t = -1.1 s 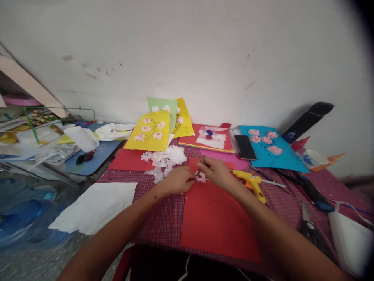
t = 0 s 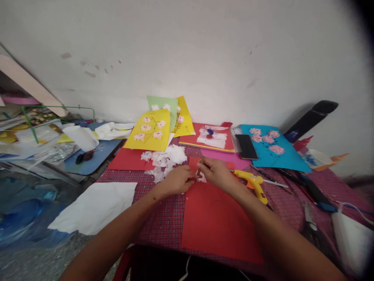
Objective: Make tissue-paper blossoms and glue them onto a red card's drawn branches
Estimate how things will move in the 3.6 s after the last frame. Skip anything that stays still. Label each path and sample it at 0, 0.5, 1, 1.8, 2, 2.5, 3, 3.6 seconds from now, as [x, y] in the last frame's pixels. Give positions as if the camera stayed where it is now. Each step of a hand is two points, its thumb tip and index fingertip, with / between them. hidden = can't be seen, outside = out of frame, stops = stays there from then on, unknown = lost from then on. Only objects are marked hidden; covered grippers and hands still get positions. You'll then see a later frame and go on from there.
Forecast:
pointed wooden craft stick: [199, 171] [201, 170] [201, 168] [197, 170] [198, 170] [198, 171] [199, 171] [207, 168]
right hand: [200, 165]/[201, 172] [202, 164]/[204, 171] [202, 163]/[204, 169] [200, 168]/[203, 176] [199, 167]/[202, 174] [200, 166]/[202, 174] [202, 165]/[202, 171] [211, 165]/[209, 168]

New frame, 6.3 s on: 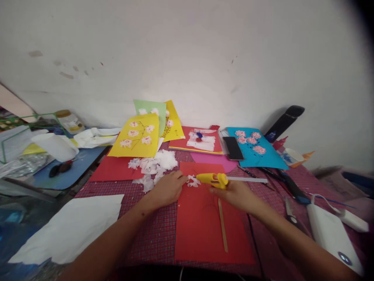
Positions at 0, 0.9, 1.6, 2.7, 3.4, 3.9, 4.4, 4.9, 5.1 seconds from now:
yellow hot glue gun: [214, 180] [210, 181] [251, 185] [221, 185] [239, 189] [235, 190] [238, 190] stops
left hand: [181, 185]/[187, 183] [181, 184]/[187, 182] [183, 186]/[190, 183] [184, 185]/[193, 179] [183, 186]/[190, 183] stops
right hand: [212, 189]/[207, 184] [210, 190]/[204, 183] [244, 188]/[244, 192] [216, 193]/[212, 189] [230, 195]/[236, 203] [228, 197]/[232, 203] [230, 196]/[235, 204] [231, 195]/[232, 203] [232, 194]/[232, 202]

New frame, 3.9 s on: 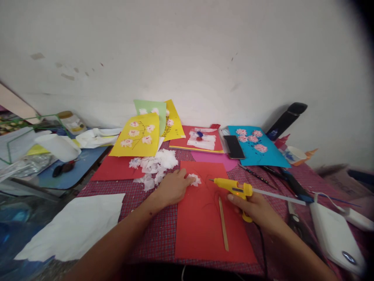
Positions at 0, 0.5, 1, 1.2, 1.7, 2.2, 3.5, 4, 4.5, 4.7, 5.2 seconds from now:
yellow hot glue gun: [236, 189] [238, 189] [239, 189] [240, 188] [243, 186] [206, 177] [203, 176] [202, 175] [203, 175] [201, 174] [198, 173]
left hand: [184, 184]/[193, 180] [184, 183]/[190, 180] [184, 185]/[192, 182] [184, 185]/[192, 181] [183, 184]/[191, 182] [180, 188]/[192, 183] [180, 188]/[184, 189] stops
right hand: [229, 196]/[233, 202] [231, 195]/[236, 202] [232, 194]/[233, 202] [233, 193]/[233, 201] [236, 190]/[235, 197] [204, 185]/[195, 180] [201, 184]/[196, 183] [201, 182]/[196, 180] [203, 182]/[199, 182] stops

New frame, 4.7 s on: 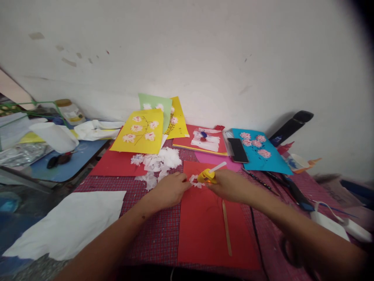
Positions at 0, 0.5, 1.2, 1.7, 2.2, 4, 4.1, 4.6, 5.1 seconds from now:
yellow hot glue gun: [207, 176] [205, 174] [207, 172] [206, 172] [210, 171] [244, 185] [244, 185] [242, 183] hidden
right hand: [209, 184]/[206, 184] [208, 184]/[205, 183] [210, 181]/[203, 179] [208, 181]/[203, 177] [211, 180]/[206, 177] [239, 199]/[240, 203] [232, 214]/[229, 216] [240, 189]/[246, 197] unknown

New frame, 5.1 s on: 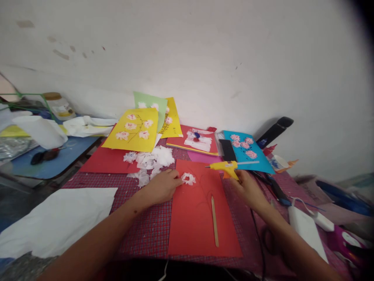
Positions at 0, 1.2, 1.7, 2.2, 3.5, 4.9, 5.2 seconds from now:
yellow hot glue gun: hidden [230, 182] [237, 185] stops
pointed wooden craft stick: [214, 221] [214, 221] [214, 221] hidden hidden [210, 176] [210, 176]
small white tissue piece: hidden hidden hidden hidden [160, 177] [185, 179] [185, 178]
left hand: [174, 185]/[179, 188] [174, 185]/[180, 188] [158, 158]/[163, 159] [152, 172]/[156, 169] [160, 180]/[161, 171] [187, 177]/[182, 178] [185, 181]/[183, 179]

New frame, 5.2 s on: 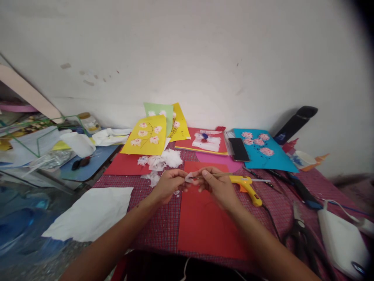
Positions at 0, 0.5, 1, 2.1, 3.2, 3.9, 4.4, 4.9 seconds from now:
pointed wooden craft stick: [215, 175] [206, 171] [200, 164] [199, 160] [202, 161] [203, 163] [204, 165] [202, 167]
left hand: [190, 179]/[189, 179] [191, 178]/[188, 179] [191, 176]/[187, 177] [194, 176]/[193, 181] [196, 177]/[196, 180] stops
right hand: [204, 171]/[200, 174] [204, 171]/[202, 168] [197, 164]/[201, 168] [198, 166]/[199, 171] [199, 165]/[202, 172] [202, 166]/[202, 170] [204, 163]/[205, 168] [202, 166]/[201, 171]

